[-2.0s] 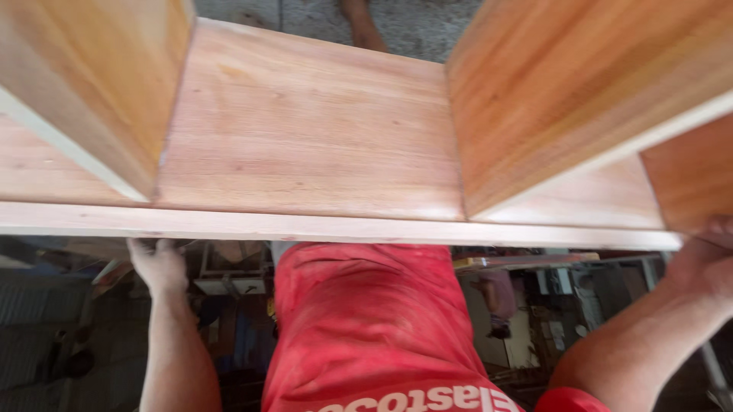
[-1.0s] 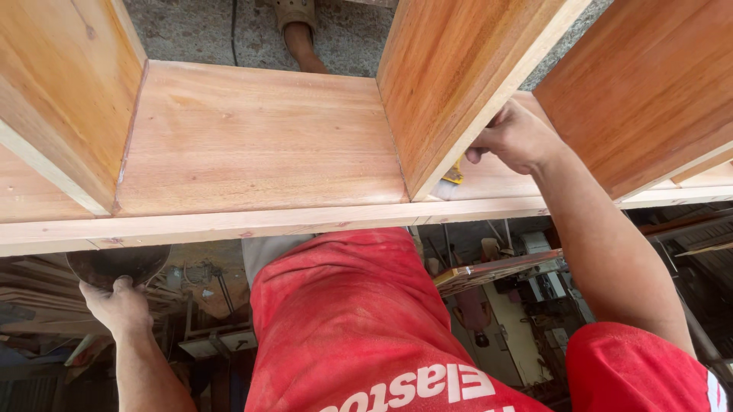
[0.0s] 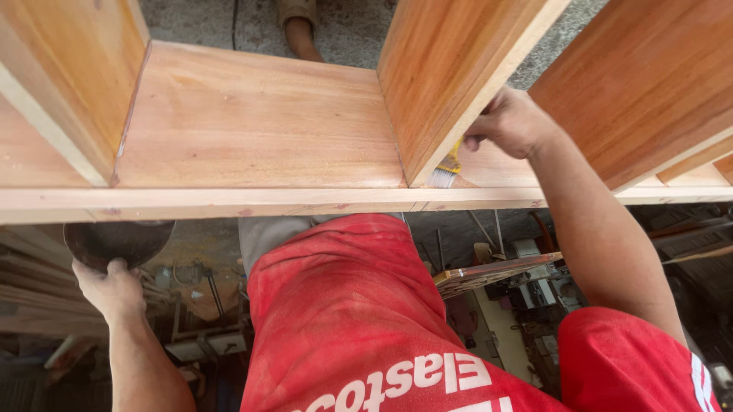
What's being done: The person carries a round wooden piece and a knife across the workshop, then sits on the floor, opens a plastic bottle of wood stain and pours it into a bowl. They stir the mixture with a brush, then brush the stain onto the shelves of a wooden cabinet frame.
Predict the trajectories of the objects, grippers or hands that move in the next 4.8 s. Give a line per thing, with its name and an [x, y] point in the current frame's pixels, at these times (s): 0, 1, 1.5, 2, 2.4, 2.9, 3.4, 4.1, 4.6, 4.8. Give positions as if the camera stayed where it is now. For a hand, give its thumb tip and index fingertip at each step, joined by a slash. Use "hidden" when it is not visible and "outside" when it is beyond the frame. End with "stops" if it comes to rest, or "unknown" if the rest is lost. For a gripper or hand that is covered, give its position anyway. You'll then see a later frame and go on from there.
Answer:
yellow-handled paintbrush: [452, 158] [574, 150] [618, 188] outside outside [174, 408] outside [559, 157] [455, 93] [436, 105]
green and yellow metal can: [118, 240] [131, 228] [140, 256] outside outside outside [173, 354] [217, 282] [213, 250] [209, 258]
left hand: [119, 263]/[82, 246] [130, 267]/[93, 247] [118, 293]/[77, 273] outside outside outside [116, 380]/[98, 358] [174, 336]/[134, 309] [192, 294]/[165, 274] [190, 302]/[164, 282]
right hand: [463, 125]/[455, 114] [572, 142]/[583, 145] [573, 192]/[591, 186] outside [172, 313]/[177, 295] [182, 410]/[170, 404] outside [613, 144]/[603, 143] [464, 68]/[461, 71] [439, 84]/[436, 88]

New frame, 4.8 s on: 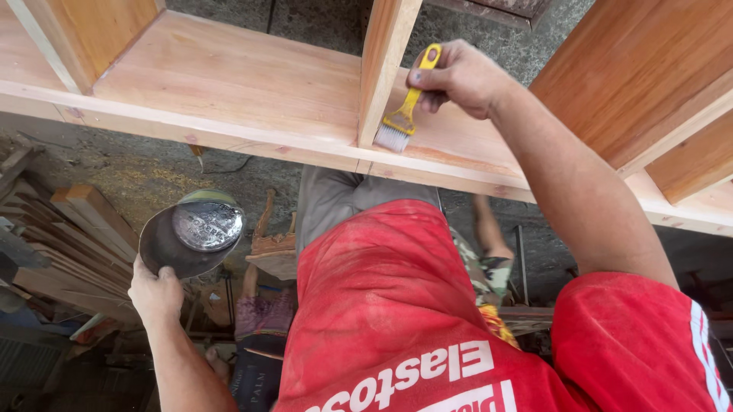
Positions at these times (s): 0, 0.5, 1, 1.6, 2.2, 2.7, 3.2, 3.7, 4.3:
yellow-handled paintbrush: [409, 101] [413, 108] [484, 128] [558, 162] [535, 148] [544, 152] [509, 139] [444, 114] [410, 104]
green and yellow metal can: [192, 233] [191, 211] [219, 202] [228, 194] [229, 192] [235, 193] [231, 188] stops
left hand: [163, 271]/[146, 248] [154, 252]/[132, 223] [185, 234]/[166, 211] [194, 225]/[182, 197] [194, 226]/[183, 200] [200, 224]/[188, 196] [200, 220]/[187, 191] [197, 215]/[179, 186] [191, 218]/[174, 188]
right hand: [411, 79]/[409, 84] [415, 84]/[416, 95] [482, 110]/[487, 117] [545, 152]/[562, 152] [528, 139]/[538, 141] [549, 134]/[554, 141] [508, 125]/[515, 126] [452, 92]/[455, 95] [417, 79]/[420, 79]

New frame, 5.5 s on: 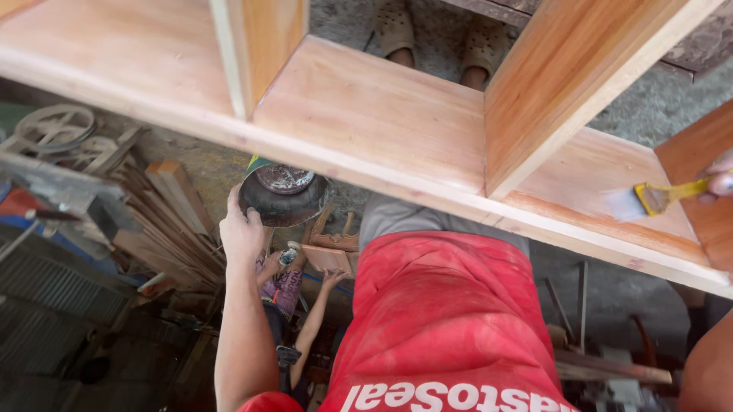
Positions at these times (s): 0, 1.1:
yellow-handled paintbrush: [673, 193] [434, 149]
green and yellow metal can: [284, 191] [266, 192]
left hand: [251, 209]/[237, 181] [249, 183]/[243, 168]
right hand: [692, 190]/[693, 188] [431, 138]/[437, 142]

